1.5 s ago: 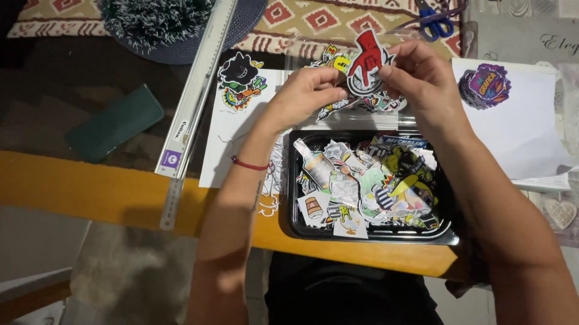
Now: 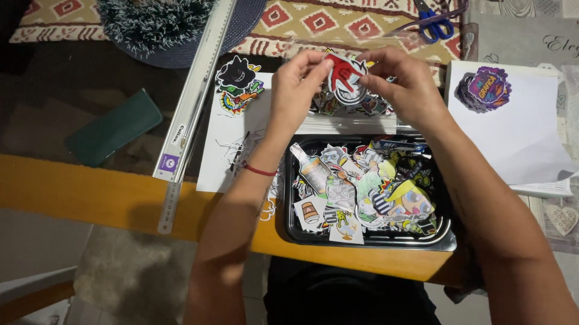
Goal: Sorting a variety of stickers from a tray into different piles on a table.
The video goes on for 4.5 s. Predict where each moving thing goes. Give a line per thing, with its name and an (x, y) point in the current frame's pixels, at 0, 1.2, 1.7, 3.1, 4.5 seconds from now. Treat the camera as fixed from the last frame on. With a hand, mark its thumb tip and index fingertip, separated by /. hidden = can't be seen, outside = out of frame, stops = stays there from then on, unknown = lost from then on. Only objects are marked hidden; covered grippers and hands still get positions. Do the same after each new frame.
red hand-shaped sticker: (344, 72) (325, 90) (325, 90) (325, 90) hidden
white grinning flame-head sticker: (348, 88) (333, 64) (240, 72) stops
blonde cartoon girl sticker: (409, 199) (409, 199) (409, 199) (406, 200) (334, 75)
black-and-white striped crest sticker: (382, 202) (382, 202) (382, 202) (376, 201) (310, 62)
left hand: (328, 66)/(333, 66) (319, 64)/(321, 58) (229, 68)/(215, 53) (328, 69)/(331, 59) (331, 77)/(325, 72)
right hand: (361, 82)/(361, 60) (364, 75)/(367, 60) (385, 81)/(390, 64) (412, 192)/(396, 170) (373, 61)/(364, 51)

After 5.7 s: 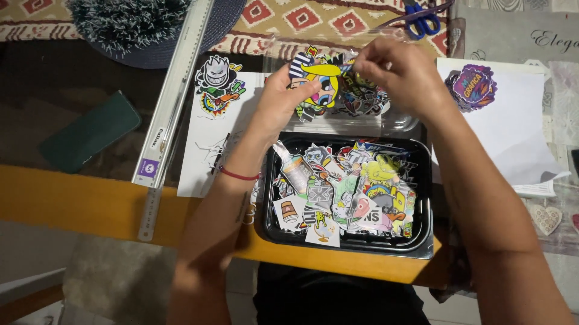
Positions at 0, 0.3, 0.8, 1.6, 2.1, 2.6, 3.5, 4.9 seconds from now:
blonde cartoon girl sticker: (319, 86) (311, 77) (321, 87) (310, 84) (311, 76) (311, 70) (300, 64) (299, 60)
black-and-white striped crest sticker: (302, 65) (289, 62) (310, 60) (325, 58) (363, 87) (363, 87) hidden hidden
black sticker with white lettering: hidden hidden (342, 62) (370, 88) hidden hidden hidden hidden
green and black cartoon sticker: hidden hidden hidden hidden (331, 80) (338, 71) (369, 66) (339, 68)
left hand: (321, 85)/(317, 74) (312, 78)/(305, 62) (323, 86)/(321, 76) (310, 82)/(312, 63) (309, 77)/(305, 58) (308, 69)/(309, 69) (292, 65)/(294, 61) (291, 61)/(294, 59)
right hand: (362, 67)/(359, 68) (385, 67)/(388, 64) (362, 58)/(363, 61) (366, 60)/(372, 56) (359, 70)/(368, 59) (357, 67)/(356, 76) (392, 57)/(388, 45) (387, 64)/(400, 88)

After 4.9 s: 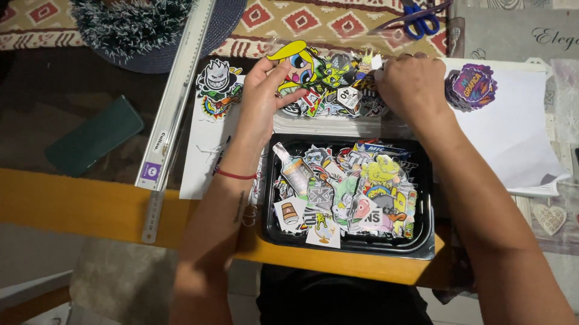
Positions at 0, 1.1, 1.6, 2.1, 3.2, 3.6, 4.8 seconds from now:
blonde cartoon girl sticker: (297, 63) (285, 60) (279, 59) (279, 58) (296, 70) (300, 72) (303, 70)
green and black cartoon sticker: (337, 70) (326, 76) (322, 76) (333, 60) (326, 72) (319, 74) hidden
left hand: (289, 64)/(293, 62) (275, 58)/(282, 55) (273, 57)/(279, 51) (273, 57)/(280, 52) (291, 66)/(294, 68) (294, 68)/(298, 70) (298, 68)/(301, 65)
right hand: (386, 64)/(400, 88) (338, 92)/(333, 50) (344, 66)/(347, 60) (354, 54)/(354, 54) (351, 74)/(348, 79) (340, 69)/(344, 72) (357, 64)/(354, 76)

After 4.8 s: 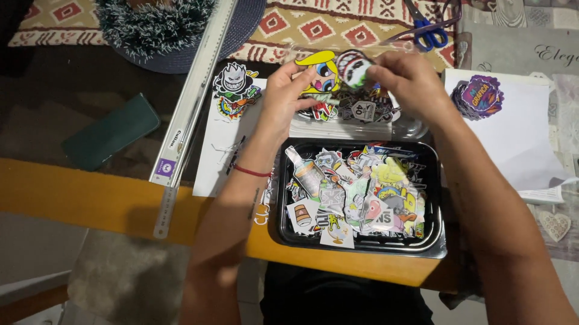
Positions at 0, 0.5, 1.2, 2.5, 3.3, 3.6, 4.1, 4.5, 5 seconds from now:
blonde cartoon girl sticker: (322, 72) (317, 71) (348, 67) (382, 106) stops
grinning joker face sticker: (355, 69) (367, 100) (367, 100) hidden hidden hidden hidden hidden hidden
round yellow sun sticker: (389, 197) (389, 197) hidden hidden hidden (384, 176) (350, 102) (314, 84) (311, 87)
yellow cartoon dog sticker: (390, 172) (390, 172) (390, 172) hidden (387, 173) (392, 152) (378, 89) (364, 95) (364, 95)
left hand: (315, 70)/(318, 68) (309, 68)/(313, 68) (318, 80)/(324, 66) (297, 99)/(317, 62) (317, 85)/(327, 61) (317, 85)/(331, 60) (341, 101)/(343, 102) (309, 83)/(311, 61) (311, 78)/(304, 56)
right hand: (372, 70)/(368, 81) (383, 79)/(392, 76) (362, 65)/(362, 67) (377, 205)/(370, 165) (387, 182)/(374, 170) (393, 162)/(380, 153) (371, 84)/(371, 70) (387, 62)/(385, 41) (378, 189)/(377, 154)

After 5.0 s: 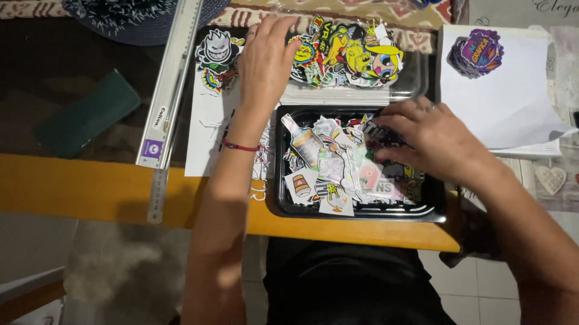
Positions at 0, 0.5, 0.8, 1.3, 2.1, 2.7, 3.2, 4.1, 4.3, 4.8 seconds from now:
yellow cartoon dog sticker: (359, 57) (359, 57) (359, 57) (359, 57) (352, 53) (340, 37) (340, 25) (354, 54) stops
left hand: (300, 42)/(291, 18) (305, 44)/(302, 23) (305, 44)/(303, 23) (308, 46)/(307, 27) (312, 45)/(310, 26) (328, 52)/(330, 49) (334, 50)/(329, 55) (307, 33)/(309, 25) (309, 35)/(307, 30) (302, 28)/(303, 22)
right hand: (377, 156)/(374, 120) (375, 162)/(372, 130) (377, 163)/(377, 137) (378, 145)/(382, 128) (354, 65)/(367, 47) (347, 44)/(350, 21) (350, 23)/(352, 28) (363, 90)/(362, 85) (337, 136)/(337, 124) (300, 136)/(307, 118)

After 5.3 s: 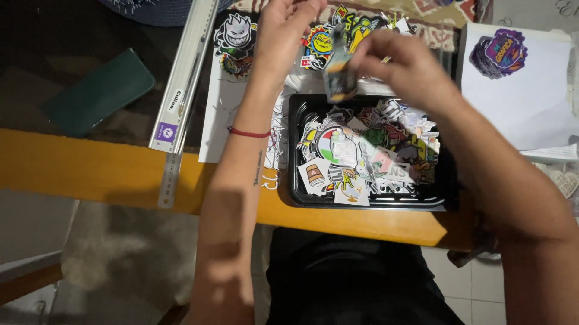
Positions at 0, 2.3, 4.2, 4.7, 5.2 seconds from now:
whiskey bottle sticker: (339, 70) (327, 10) (342, 11) (340, 17) (336, 22)
left hand: (317, 2)/outside (321, 23)/(313, 36) (337, 20)/(327, 33) (335, 24)/(326, 36) (330, 20)/(322, 32)

